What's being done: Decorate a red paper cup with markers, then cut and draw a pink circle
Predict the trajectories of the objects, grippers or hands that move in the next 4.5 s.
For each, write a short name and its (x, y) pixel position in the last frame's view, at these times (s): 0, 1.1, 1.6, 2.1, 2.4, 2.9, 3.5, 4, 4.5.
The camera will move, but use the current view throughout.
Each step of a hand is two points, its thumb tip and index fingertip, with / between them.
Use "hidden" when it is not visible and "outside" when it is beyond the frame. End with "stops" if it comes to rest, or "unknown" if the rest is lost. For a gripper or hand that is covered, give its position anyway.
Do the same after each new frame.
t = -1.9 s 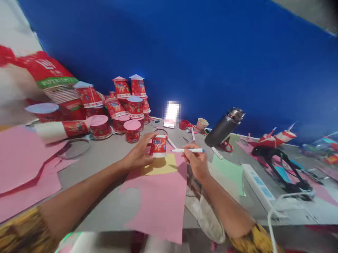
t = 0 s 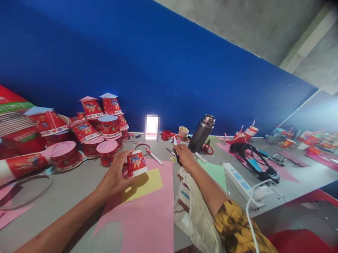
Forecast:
white marker with red tip: (175, 142) (161, 149) (160, 160) (157, 174) (152, 178) (152, 179) (151, 180) (154, 178) (155, 177)
left hand: (134, 173)/(134, 152) (135, 172)/(133, 151) (133, 177)/(136, 154) (134, 181)/(139, 155) (136, 180)/(140, 156) (133, 183)/(139, 158) stops
right hand: (180, 154)/(173, 146) (162, 151)/(160, 145) (169, 158)/(168, 154) (159, 174)/(158, 175) (156, 178)/(154, 179) (154, 179)/(152, 181) (154, 179)/(153, 182) (155, 177)/(155, 179) (157, 175)/(156, 179)

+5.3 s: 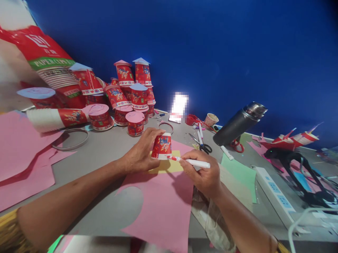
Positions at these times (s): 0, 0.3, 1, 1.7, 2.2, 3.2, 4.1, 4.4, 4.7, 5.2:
left hand: (157, 158)/(167, 134) (157, 158)/(167, 134) (157, 158)/(167, 135) (160, 158)/(167, 135) (161, 158)/(167, 135) (162, 160)/(168, 136) (162, 160)/(169, 136) (168, 163)/(171, 137) (163, 161)/(170, 137) (164, 160)/(170, 136)

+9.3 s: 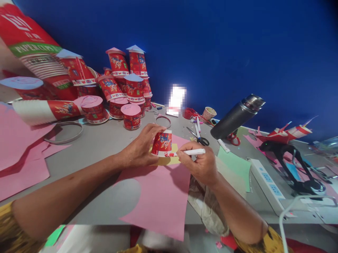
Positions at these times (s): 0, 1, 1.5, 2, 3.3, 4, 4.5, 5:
white marker with red tip: (185, 153) (198, 144) (198, 148) (193, 150) (190, 153) stops
left hand: (165, 157)/(168, 131) (159, 152)/(165, 127) (160, 153)/(163, 129) (161, 155)/(163, 131) (162, 156)/(164, 133) stops
right hand: (179, 151)/(179, 156) (191, 141)/(191, 145) (190, 148)/(188, 149) (187, 150)/(185, 151) (182, 151)/(182, 155) (185, 150)/(185, 153) (186, 150)/(186, 155) (183, 151)/(184, 156)

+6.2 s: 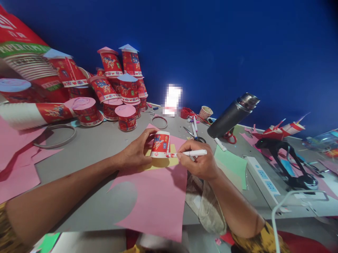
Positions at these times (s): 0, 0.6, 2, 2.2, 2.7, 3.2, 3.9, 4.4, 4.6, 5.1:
white marker with red tip: (186, 153) (187, 153) (189, 152) (186, 153) (187, 151) (190, 150) (188, 151) (192, 147) (194, 140) (182, 152)
right hand: (179, 153)/(180, 158) (179, 153)/(180, 158) (180, 151)/(181, 156) (177, 152)/(178, 157) (179, 151)/(180, 155) (181, 149)/(181, 154) (179, 150)/(181, 155) (182, 146)/(183, 150) (185, 141)/(182, 137) (173, 150)/(170, 147)

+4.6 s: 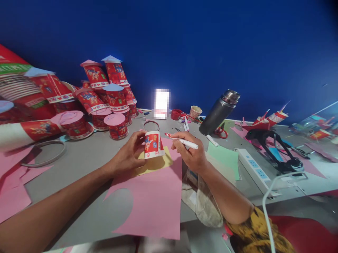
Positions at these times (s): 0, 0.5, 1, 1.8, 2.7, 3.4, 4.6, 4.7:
white marker with red tip: (182, 141) (173, 153) (182, 143) (179, 153) (176, 155) (178, 153) (177, 156) (177, 156)
left hand: (150, 159)/(148, 136) (153, 160)/(148, 134) (150, 157)/(149, 132) (155, 160)/(153, 139) (156, 162)/(154, 139) (157, 163)/(154, 140) (153, 163)/(152, 139) (154, 163)/(152, 139)
right hand: (174, 142)/(170, 139) (164, 152)/(160, 150) (174, 145)/(168, 142) (169, 153)/(170, 156) (167, 155)/(168, 159) (167, 155)/(169, 157) (168, 158)/(169, 160) (168, 158)/(169, 159)

